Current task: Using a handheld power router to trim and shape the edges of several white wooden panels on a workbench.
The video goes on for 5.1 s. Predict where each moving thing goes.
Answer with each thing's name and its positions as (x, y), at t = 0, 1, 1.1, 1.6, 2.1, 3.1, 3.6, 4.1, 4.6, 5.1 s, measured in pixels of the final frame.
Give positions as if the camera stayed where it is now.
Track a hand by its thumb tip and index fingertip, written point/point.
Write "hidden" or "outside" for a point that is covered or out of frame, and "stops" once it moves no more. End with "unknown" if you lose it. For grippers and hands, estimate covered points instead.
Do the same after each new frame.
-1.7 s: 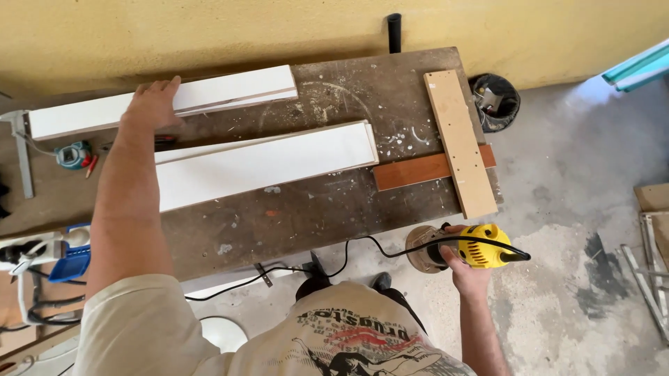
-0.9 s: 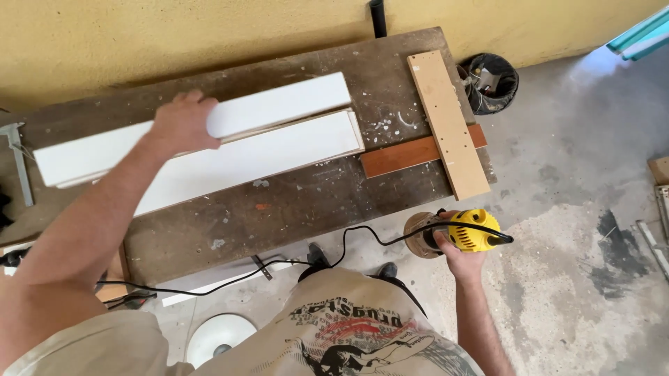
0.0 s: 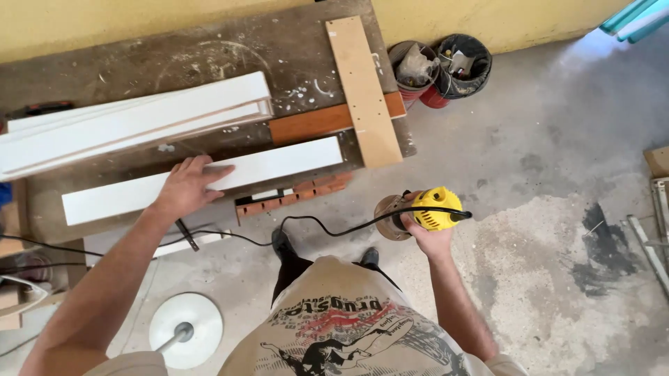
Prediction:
yellow handheld power router: (422, 212) (446, 181) (440, 173) (423, 162) (424, 160) (459, 154) (441, 127) (443, 121) (442, 113) (440, 107)
narrow white wooden panel: (205, 180) (294, 153) stops
left hand: (221, 192)/(230, 168) (291, 170)/(266, 142) (299, 167)/(273, 141) (293, 166)/(272, 143) (294, 165)/(272, 142) (338, 165)/(333, 133) (351, 160)/(348, 117) stops
right hand: (400, 215)/(408, 200) (426, 192)/(442, 161) (423, 184)/(443, 151) (413, 174)/(421, 137) (414, 174)/(421, 138) (434, 165)/(447, 141) (420, 139)/(436, 120) (420, 127)/(433, 113) (416, 120)/(427, 106) (414, 114)/(426, 99)

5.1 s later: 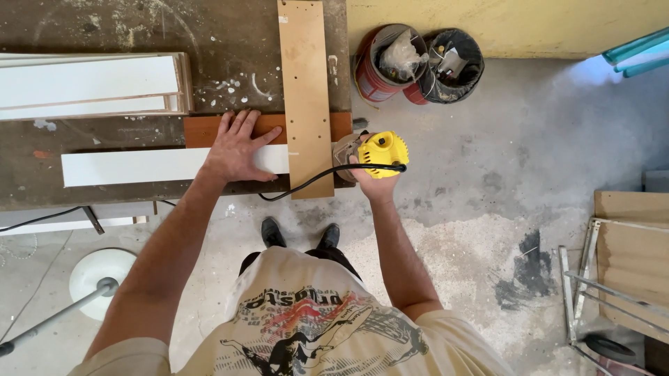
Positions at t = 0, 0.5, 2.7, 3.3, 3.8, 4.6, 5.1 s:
yellow handheld power router: (374, 156) (374, 110) (397, 247) (393, 231) (362, 206) (354, 198) (353, 200)
narrow white wooden panel: (207, 163) (209, 164) (75, 206) (184, 168) (213, 159) stops
left hand: (273, 181)/(281, 130) (274, 180)/(282, 130) (53, 195)/(71, 214) (188, 189)/(148, 153) (216, 180)/(184, 144) stops
right hand: (345, 156)/(361, 143) (348, 117)/(362, 105) (377, 247)/(397, 230) (368, 234)/(386, 220) (344, 219)/(368, 180) (336, 211)/(359, 173) (332, 211)/(356, 181)

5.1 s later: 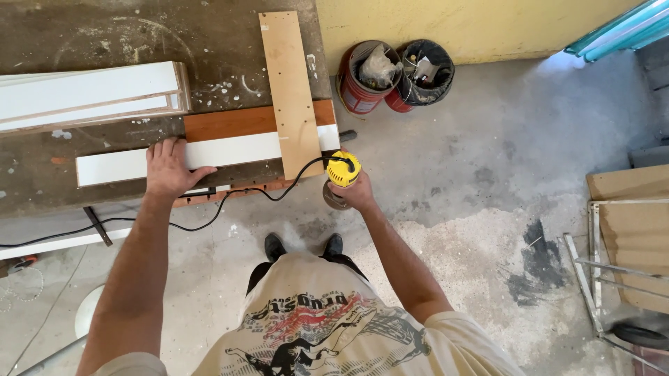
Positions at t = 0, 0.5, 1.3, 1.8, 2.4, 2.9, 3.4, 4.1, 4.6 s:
yellow handheld power router: (342, 173) (377, 174) (356, 137) (356, 117) (353, 94) (353, 120) (357, 130) (366, 97) (415, 188)
narrow white wooden panel: (209, 154) (209, 152) (209, 164) (210, 171) (212, 169) (208, 168) (209, 165) (210, 159) (164, 180)
left hand: (215, 171)/(184, 140) (274, 166)/(263, 116) (274, 163)/(269, 112) (273, 163)/(270, 113) (273, 164)/(270, 113) (273, 164)/(269, 112) (275, 163)/(270, 112) (277, 162)/(275, 117) (218, 195)/(213, 163)
right hand: (324, 186)/(342, 156) (352, 188)/(375, 167) (337, 147)/(352, 128) (333, 123)/(349, 105) (330, 103)/(343, 88) (334, 126)/(341, 115) (332, 140)/(350, 122) (343, 109)/(365, 92) (392, 191)/(412, 175)

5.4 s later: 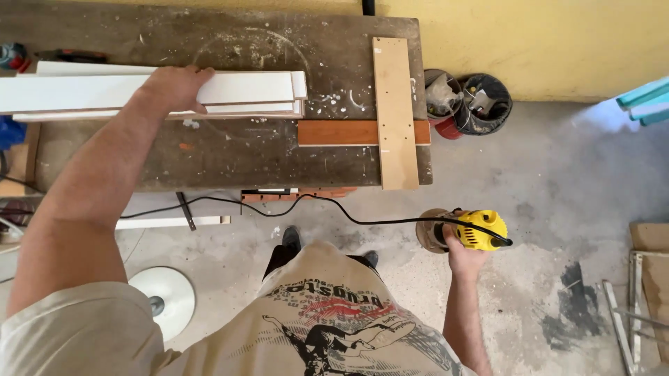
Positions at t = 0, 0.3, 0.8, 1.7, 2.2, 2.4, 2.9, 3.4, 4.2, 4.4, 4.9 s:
yellow handheld power router: (468, 230) (448, 237) (449, 236) (402, 205) (385, 198) (397, 206) (457, 216) (485, 198) (453, 196) (442, 192) (442, 189)
narrow white wooden panel: (144, 91) (146, 84) (169, 141) (136, 99) (172, 94) stops
narrow white wooden panel: (157, 102) (160, 98) (189, 160) (189, 160) (189, 160) (201, 157) (275, 147) (302, 159) (345, 153) (348, 152) (351, 152)
left hand: (205, 111)/(210, 69) (205, 110)/(213, 70) (232, 167)/(265, 141) (208, 116)/(230, 77) (243, 165)/(255, 135) (261, 177)/(271, 155) (298, 171)/(282, 137) (305, 175)/(286, 142) (321, 173)/(303, 131) stops
right hand: (446, 225)/(466, 215) (426, 232)/(445, 222) (422, 231)/(436, 223) (375, 207)/(390, 193) (358, 198)/(372, 184) (371, 204)/(384, 192) (429, 211)/(443, 201) (460, 203)/(476, 189) (438, 205)/(453, 172) (429, 204)/(446, 168) (428, 201)/(443, 167)

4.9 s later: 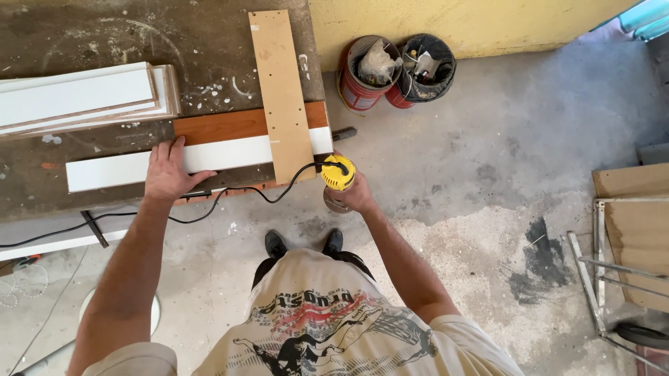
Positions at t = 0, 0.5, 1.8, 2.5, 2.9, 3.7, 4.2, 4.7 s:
yellow handheld power router: (338, 178) (338, 176) (347, 139) (347, 134) (346, 128) (365, 151) (364, 150) (351, 146)
left hand: (212, 176)/(180, 137) (213, 174)/(183, 139) (266, 168)/(265, 123) (266, 168)/(265, 123) (266, 168)/(266, 124) (261, 165)/(245, 127) (219, 174)/(182, 145) (258, 174)/(241, 122)
right hand: (325, 192)/(336, 154) (325, 192)/(338, 160) (322, 147)/(342, 131) (325, 144)/(342, 126) (325, 141)/(339, 121) (342, 155)/(358, 140) (343, 152)/(354, 144) (333, 148)/(342, 142)

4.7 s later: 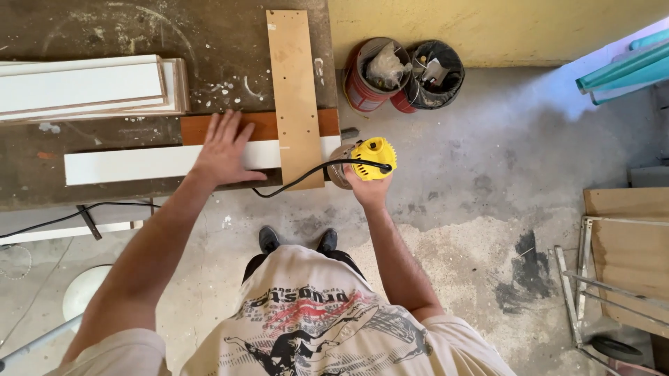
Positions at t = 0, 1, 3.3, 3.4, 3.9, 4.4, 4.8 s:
yellow handheld power router: (365, 161) (357, 130) (382, 215) (382, 216) (381, 212) (388, 214) (376, 203)
narrow white wooden panel: (204, 160) (205, 159) (66, 177) (70, 180) (106, 178) (111, 173) (160, 163)
left hand: (264, 177)/(251, 123) (270, 172)/(269, 120) (20, 159)/outside (29, 163)/(10, 218) (151, 175)/(113, 152) (173, 181)/(149, 147) (179, 179)/(146, 139)
right hand: (346, 161)/(356, 157) (332, 136)/(352, 120) (361, 214)/(387, 201) (361, 215)/(383, 203) (355, 212)/(376, 201) (362, 215)/(379, 203) (355, 207)/(369, 194)

